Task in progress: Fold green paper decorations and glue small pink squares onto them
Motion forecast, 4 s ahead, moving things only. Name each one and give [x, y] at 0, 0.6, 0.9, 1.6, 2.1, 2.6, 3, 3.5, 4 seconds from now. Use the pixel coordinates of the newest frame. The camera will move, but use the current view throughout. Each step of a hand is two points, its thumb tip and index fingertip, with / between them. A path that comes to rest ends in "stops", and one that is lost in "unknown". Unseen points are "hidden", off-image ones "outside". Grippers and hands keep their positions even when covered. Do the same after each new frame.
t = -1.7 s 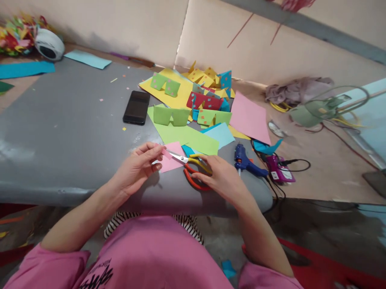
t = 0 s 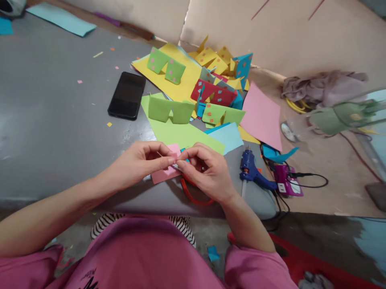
left hand: [179, 159]/[175, 163] [174, 159]/[173, 165] [176, 161]/[174, 166] [173, 162]/[173, 167] [180, 164]/[180, 163] [174, 162]/[175, 164] [172, 160]/[175, 164] [178, 152]/[170, 153] [175, 153]/[172, 140]
right hand: [177, 160]/[179, 162] [176, 158]/[178, 161] [176, 158]/[178, 161] [175, 161]/[178, 163] [181, 158]/[183, 160] [175, 164]/[179, 160] [180, 163]/[182, 167] [177, 171]/[183, 165] [204, 188]/[198, 175]

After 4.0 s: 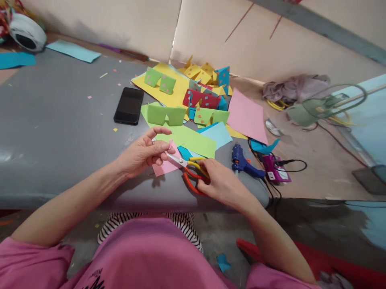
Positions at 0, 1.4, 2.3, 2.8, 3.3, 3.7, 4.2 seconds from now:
scissors with orange and yellow handles: [188, 166] [203, 178] [205, 180] [205, 182] [204, 187] [206, 188] [186, 173]
tiny pink paper piece: [171, 147] [171, 143] [171, 144] [172, 146] [173, 152] [174, 158] [170, 148]
left hand: [172, 143]/[170, 135] [170, 142]/[173, 136] [170, 142]/[174, 137] [172, 146]/[173, 144] [172, 152]/[173, 154] [174, 157]/[174, 161] [171, 148]/[168, 147]
right hand: [201, 178]/[195, 168] [217, 199]/[204, 194] [224, 190]/[195, 192] [213, 203]/[200, 201] [206, 210]/[204, 200] [211, 210]/[208, 200] [193, 177]/[193, 167]

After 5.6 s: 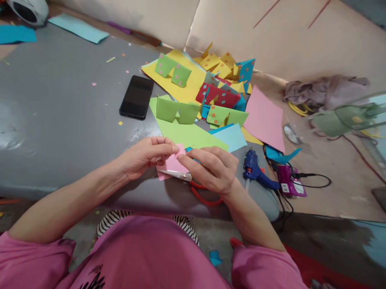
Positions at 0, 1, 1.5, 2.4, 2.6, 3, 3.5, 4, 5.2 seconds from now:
scissors with orange and yellow handles: [191, 178] [191, 178] [191, 178] [191, 178] [191, 178] [191, 178] [191, 178] [191, 178] [199, 187]
tiny pink paper piece: [179, 151] [181, 153] [179, 154] [181, 154] [181, 154] [181, 155] [185, 154] [184, 156] [163, 128]
left hand: [184, 148]/[173, 154] [181, 152]/[177, 155] [174, 153]/[176, 156] [176, 154]/[177, 158] [175, 155]/[176, 159] [178, 154]/[177, 159] [183, 155]/[180, 158] [183, 156]/[181, 155] [170, 130]/[163, 131]
right hand: [189, 161]/[175, 162] [182, 155]/[185, 157] [181, 153]/[182, 155] [181, 155]/[183, 153] [181, 155]/[184, 156] [183, 153]/[185, 158] [187, 159]/[189, 161] [185, 158]/[187, 164] [204, 208]/[204, 193]

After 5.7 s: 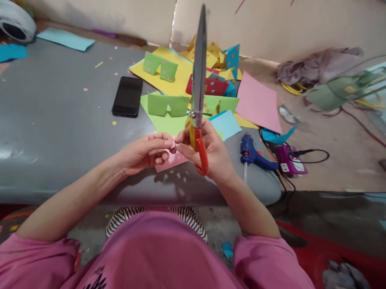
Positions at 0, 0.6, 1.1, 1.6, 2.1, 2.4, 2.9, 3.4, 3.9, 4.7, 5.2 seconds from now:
scissors with orange and yellow handles: [197, 122] [194, 128] [196, 127] [195, 164] [192, 164] [192, 164] [192, 165] [196, 170] [204, 164] [194, 124] [187, 126]
tiny pink paper piece: [174, 144] [174, 143] [172, 137] [159, 121] [159, 122] [159, 122] [160, 122] [167, 131] [162, 130] [176, 148] [172, 151]
left hand: [177, 143]/[171, 147] [176, 140]/[174, 148] [175, 134]/[169, 142] [164, 119]/[158, 125] [164, 122]/[159, 126] [165, 123]/[159, 127] [166, 123]/[160, 128] [169, 129]/[163, 133] [166, 125]/[160, 131] [174, 146]/[172, 150] [173, 142]/[170, 148]
right hand: [174, 146]/[189, 131] [171, 145]/[188, 135] [175, 152]/[190, 138] [211, 179]/[191, 184] [208, 180]/[192, 184] [207, 178]/[192, 184] [209, 180]/[189, 184] [209, 190]/[193, 187] [194, 188]/[206, 173] [173, 152]/[190, 137] [170, 154]/[185, 142]

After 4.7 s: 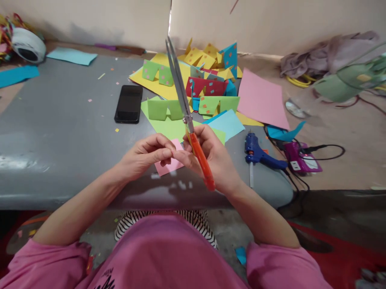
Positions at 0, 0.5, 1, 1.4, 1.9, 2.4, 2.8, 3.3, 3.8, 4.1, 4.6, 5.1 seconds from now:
scissors with orange and yellow handles: [189, 128] [183, 130] [184, 128] [184, 131] [187, 138] [206, 130] [177, 141] [176, 146] [174, 146] [171, 148] [195, 131] [190, 136]
tiny pink paper piece: [174, 153] [170, 156] [171, 155] [171, 159] [175, 162] [176, 149] [176, 156] [176, 164] [177, 159] [177, 157] [178, 152] [176, 153]
left hand: [172, 150]/[171, 154] [171, 147]/[168, 152] [172, 148]/[169, 153] [172, 153]/[171, 159] [173, 161]/[174, 162] [177, 148]/[172, 152] [173, 156]/[172, 160] [175, 161]/[174, 165] [172, 159]/[169, 160] [172, 160]/[166, 160] [177, 155]/[175, 154] [174, 154]/[170, 157]
right hand: [169, 156]/[188, 141] [167, 159]/[183, 146] [166, 156]/[186, 143] [168, 164]/[183, 148] [169, 165]/[182, 155] [185, 153]/[201, 142] [172, 157]/[184, 146] [173, 162]/[185, 151] [174, 160]/[182, 148] [173, 160]/[179, 149] [175, 151]/[188, 143] [171, 158]/[187, 146]

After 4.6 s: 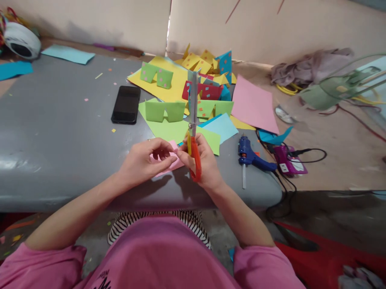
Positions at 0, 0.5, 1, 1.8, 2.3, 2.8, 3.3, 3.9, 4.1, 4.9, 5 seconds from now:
scissors with orange and yellow handles: [192, 132] [187, 138] [202, 130] [198, 157] [195, 161] [196, 163] [197, 163] [198, 163] [198, 163] [177, 137] [178, 133]
tiny pink paper piece: [175, 153] [173, 154] [175, 149] [163, 147] [162, 153] [164, 152] [165, 154] [166, 154] [165, 153] [173, 156] [173, 155]
left hand: [174, 156]/[172, 155] [172, 155]/[167, 158] [175, 153]/[173, 148] [164, 146]/[158, 147] [164, 152]/[162, 152] [165, 153]/[161, 153] [166, 154]/[162, 154] [168, 154]/[162, 155] [168, 152]/[161, 152] [175, 156]/[168, 159] [174, 156]/[170, 159]
right hand: [173, 152]/[185, 144] [169, 158]/[184, 147] [175, 147]/[187, 141] [189, 178]/[199, 152] [187, 182]/[197, 156] [187, 181]/[198, 160] [187, 182]/[198, 163] [188, 181]/[199, 161] [189, 180]/[203, 166] [167, 157]/[180, 145] [168, 156]/[181, 144]

